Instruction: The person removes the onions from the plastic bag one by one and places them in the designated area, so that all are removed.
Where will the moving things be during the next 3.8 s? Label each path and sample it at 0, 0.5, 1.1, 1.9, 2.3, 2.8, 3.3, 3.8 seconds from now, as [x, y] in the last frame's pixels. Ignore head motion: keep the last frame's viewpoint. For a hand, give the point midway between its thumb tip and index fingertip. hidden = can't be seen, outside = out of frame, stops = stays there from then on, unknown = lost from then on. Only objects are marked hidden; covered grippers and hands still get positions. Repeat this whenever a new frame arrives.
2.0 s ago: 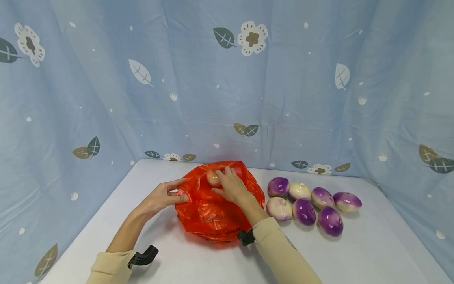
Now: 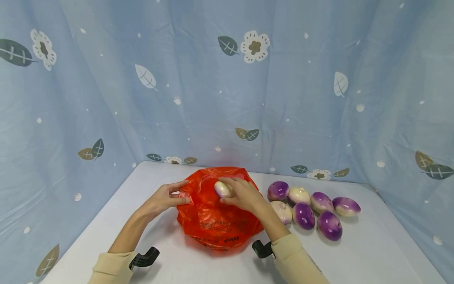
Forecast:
purple and white onion: [223, 190] [228, 195] [250, 196] [291, 197] [315, 202] [344, 208] [356, 227] [355, 231]
right hand: [218, 191] [222, 197] [245, 199] [287, 201] [313, 204] [341, 210] [356, 228] [353, 231]

